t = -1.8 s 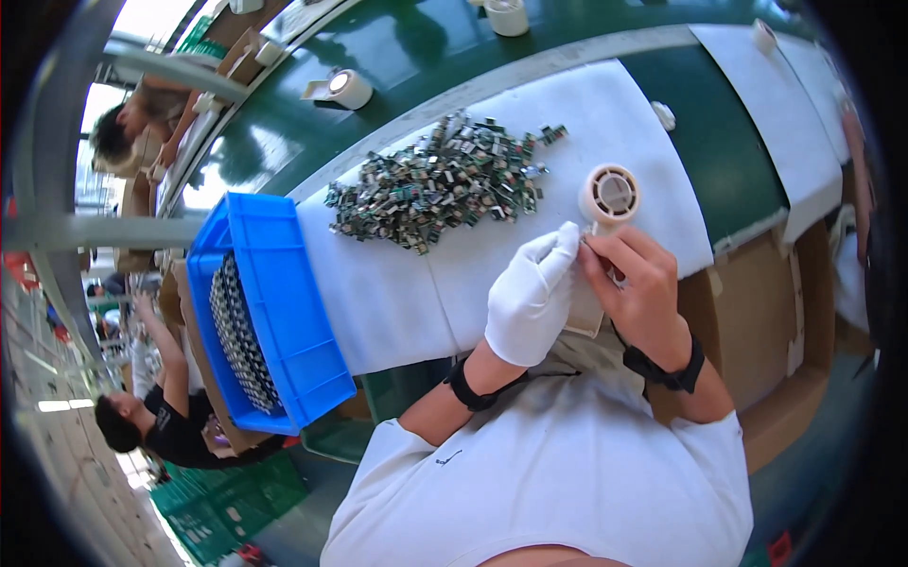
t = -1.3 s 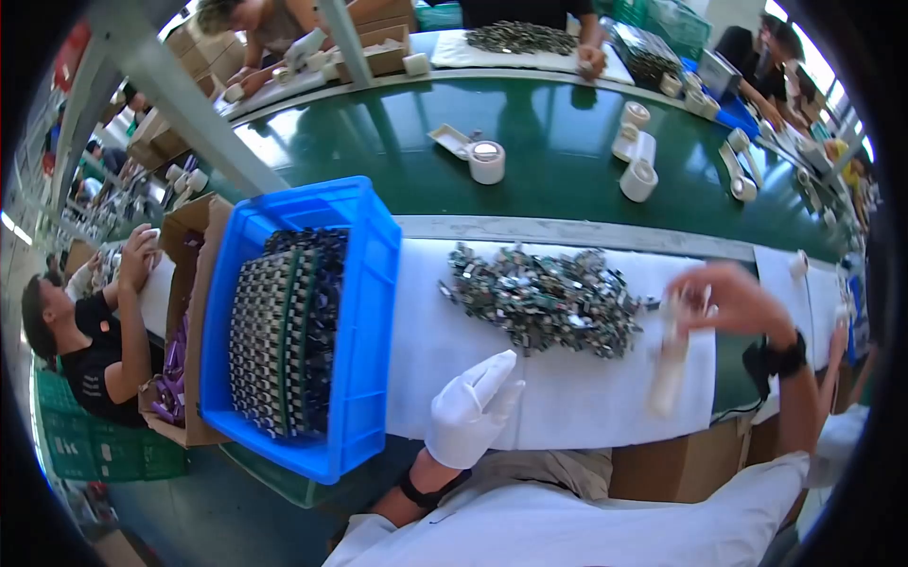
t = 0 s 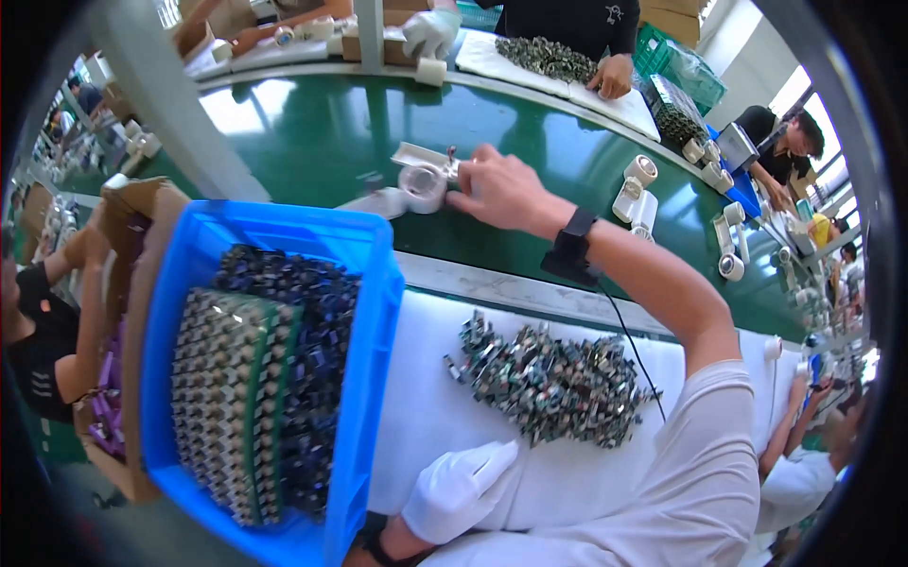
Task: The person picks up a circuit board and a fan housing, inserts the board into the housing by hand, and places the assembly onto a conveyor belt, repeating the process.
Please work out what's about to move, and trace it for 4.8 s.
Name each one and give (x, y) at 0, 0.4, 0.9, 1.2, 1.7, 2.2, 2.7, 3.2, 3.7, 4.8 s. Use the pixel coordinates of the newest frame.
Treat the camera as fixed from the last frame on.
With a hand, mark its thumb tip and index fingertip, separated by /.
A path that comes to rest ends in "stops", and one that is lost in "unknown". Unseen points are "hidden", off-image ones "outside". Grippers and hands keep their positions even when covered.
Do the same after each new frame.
cream fan housing: (402, 196) (402, 196) (488, 60) (489, 71) (490, 75) hidden hidden hidden hidden hidden
cream fan housing: (433, 162) (372, 125) (498, 41) (502, 44) (524, 57) hidden hidden hidden hidden hidden
cream fan housing: (643, 217) (643, 217) (643, 217) (643, 217) (585, 206) (692, 279) (636, 440) (635, 455) (651, 467) (642, 460)
small green circuit board: hidden hidden hidden hidden hidden hidden hidden (577, 440) (588, 458) (623, 462)
left hand: (507, 474)/(512, 454) (504, 483)/(505, 464) (490, 491)/(499, 461) (490, 473)/(496, 452) (504, 457)/(506, 440) (595, 431)/(611, 408) (589, 436)/(605, 416) (582, 435)/(591, 425) (573, 464)/(597, 447) (596, 470)/(611, 454)
right hand: (450, 223)/(473, 183) (410, 208)/(412, 158) (502, 82)/(512, 60) (502, 83)/(514, 52) (575, 241)/(603, 203) (754, 333)/(745, 281) (678, 444)/(668, 421) (656, 454)/(678, 419) (647, 477)/(672, 449) (632, 469)/(636, 460)

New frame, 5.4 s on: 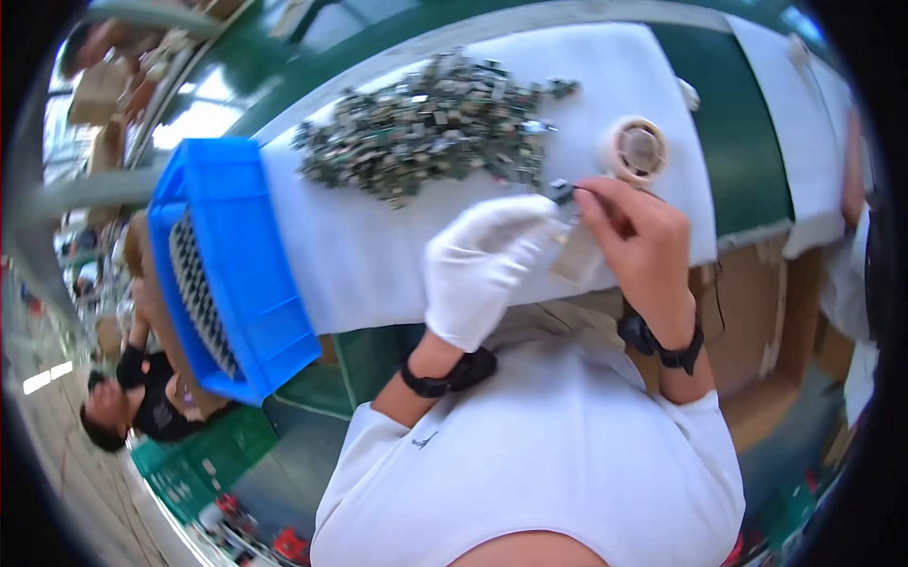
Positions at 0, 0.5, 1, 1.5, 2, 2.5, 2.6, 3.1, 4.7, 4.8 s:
cream fan housing: (617, 181) (623, 204) (623, 215) (621, 227) (622, 221) (627, 217) (626, 214) (628, 228) outside outside
small green circuit board: (562, 191) (574, 212) (579, 231) (585, 247) (587, 233) (594, 241) (595, 241) (609, 255) outside outside
left hand: (561, 239)/(555, 209) (565, 232)/(565, 193) (567, 245)/(579, 211) (571, 264)/(586, 229) (571, 252)/(584, 217) (580, 261)/(589, 227) (579, 260)/(589, 225) (592, 271)/(599, 240) (548, 264)/(570, 218) (518, 263)/(537, 218)
right hand: (594, 198)/(598, 185) (597, 232)/(596, 217) (599, 244)/(601, 235) (602, 256)/(607, 242) (611, 276)/(603, 268) (617, 254)/(626, 247) (618, 251)/(624, 242) (626, 263)/(635, 253) outside outside

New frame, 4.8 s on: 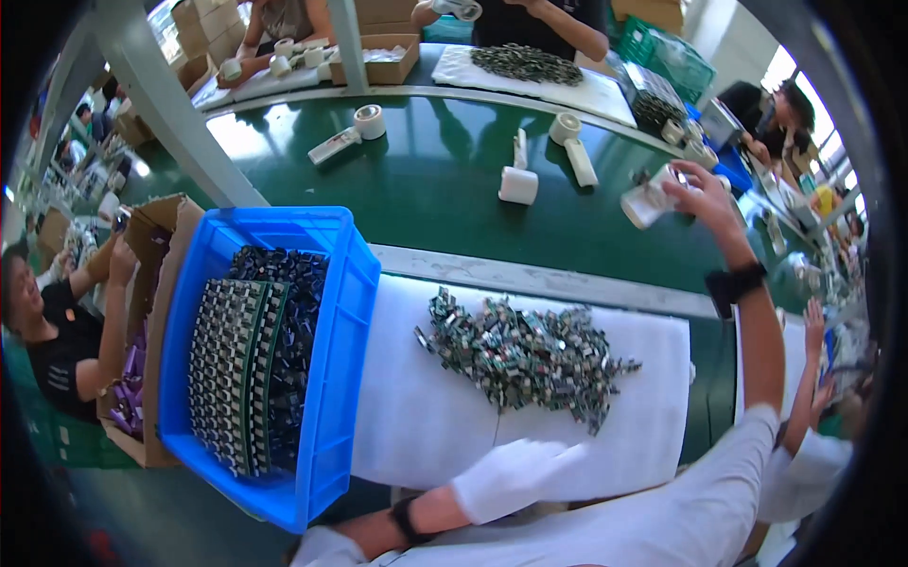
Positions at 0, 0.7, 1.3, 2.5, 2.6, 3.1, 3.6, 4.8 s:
cream fan housing: (350, 135) (350, 135) (506, 186) (608, 449) (610, 446) (603, 440) (589, 441) (595, 449)
small green circuit board: hidden hidden hidden (459, 447) (488, 464) (595, 460) (585, 448) (591, 467)
left hand: (553, 470)/(581, 444) (474, 457)/(488, 428) (456, 442)/(472, 423) (465, 449)/(476, 437) (492, 462)/(505, 448) (584, 485)/(591, 466) (579, 459)/(588, 433) (579, 478)/(597, 455)
right hand: (672, 186)/(675, 168) (461, 113)/(465, 96) (534, 190)/(515, 140) (605, 470)/(599, 460) (605, 470)/(600, 459) (599, 465)/(603, 453) (598, 466)/(600, 458) (599, 481)/(606, 473)

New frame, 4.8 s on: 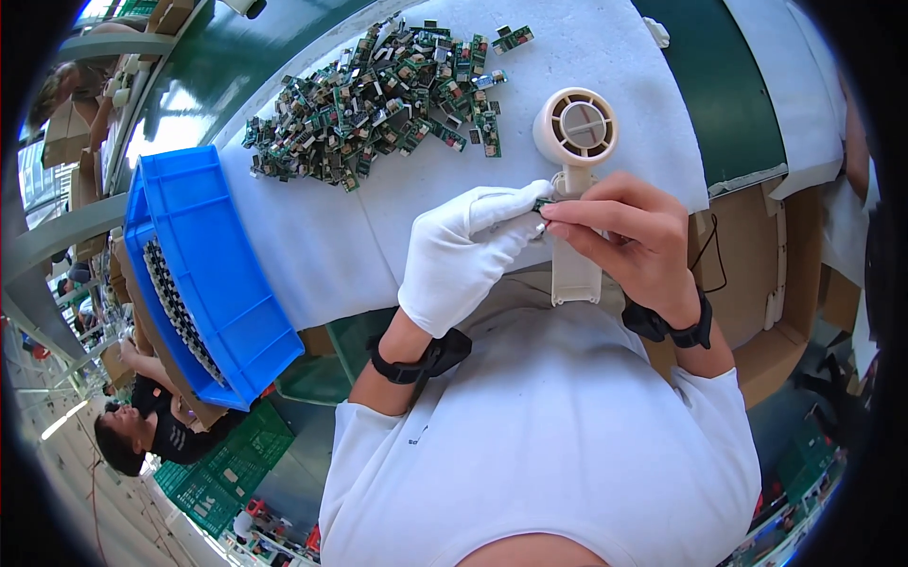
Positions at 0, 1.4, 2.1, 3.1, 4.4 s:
cream fan housing: (575, 177) (571, 180) (562, 164) (567, 157) outside
right hand: (562, 224)/(556, 208) (579, 226)/(574, 211) (563, 210)/(560, 194) (556, 220)/(559, 206) outside

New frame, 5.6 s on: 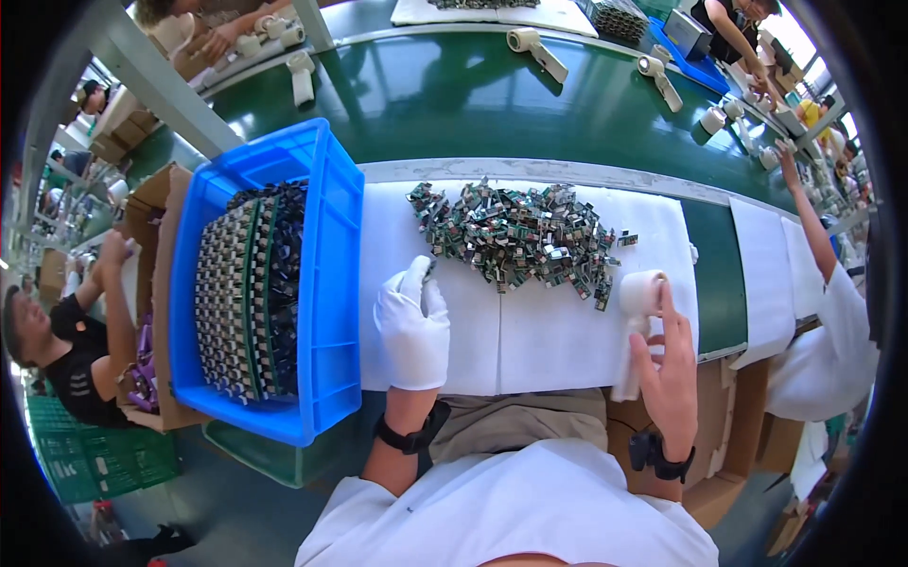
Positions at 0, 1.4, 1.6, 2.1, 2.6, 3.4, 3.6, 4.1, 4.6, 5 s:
cream fan housing: (637, 323) (621, 318) (629, 330) (630, 326) (623, 329) (620, 325) stops
small green circuit board: (427, 276) (499, 352) (520, 362) (576, 389) (572, 387) (583, 332) (586, 336) (568, 331) (574, 341) (572, 338)
left hand: (426, 283)/(423, 261) (504, 362)/(508, 342) (520, 359)/(528, 343) (588, 401)/(596, 384) (583, 400)/(588, 383) (579, 343)/(580, 311) (580, 350)/(585, 316) (566, 346)/(567, 317) (569, 354)/(571, 328) (570, 349)/(572, 320)
right hand: (636, 335)/(668, 284) (606, 374)/(602, 344) (617, 365)/(614, 342) (615, 372)/(610, 335) (613, 361)/(610, 351) (604, 345)/(605, 337) (606, 346)/(609, 339) (601, 351)/(602, 339) stops

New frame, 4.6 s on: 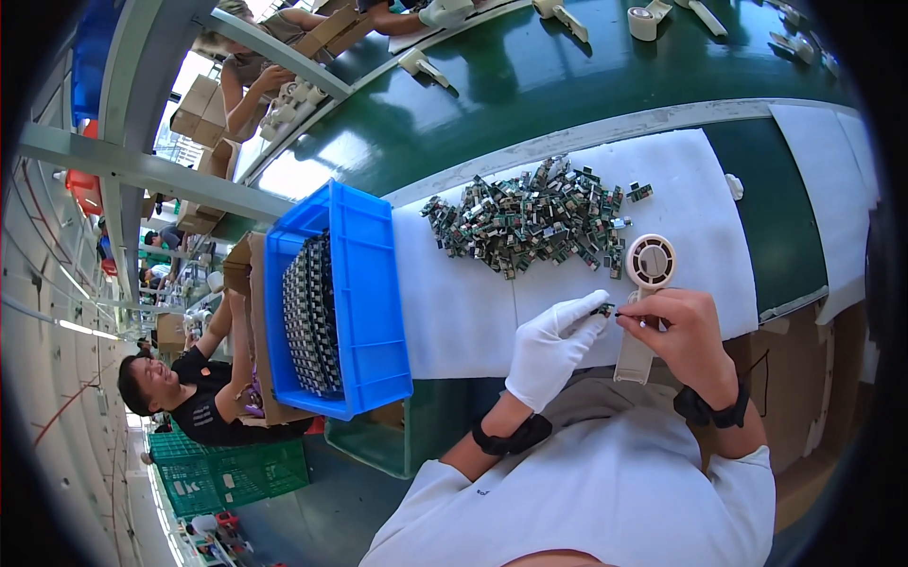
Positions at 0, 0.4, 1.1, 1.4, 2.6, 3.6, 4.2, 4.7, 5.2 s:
small green circuit board: (603, 309) (600, 306) (613, 315) (615, 315) (616, 310) (621, 312) stops
left hand: (598, 324)/(600, 296) (598, 318)/(598, 288) (604, 327)/(609, 300) (607, 329)/(613, 301) (606, 325)/(611, 295) (610, 324)/(612, 295) (613, 330)/(616, 303) (631, 314)/(638, 294) (593, 311)/(584, 277)
right hand: (629, 323)/(628, 315) (630, 317)/(627, 307) (631, 328)/(633, 316) (630, 328)/(631, 315) (635, 328)/(629, 309) (642, 318)/(637, 308) (642, 317)/(637, 308) (643, 309)/(643, 305) (654, 275)/(654, 248)

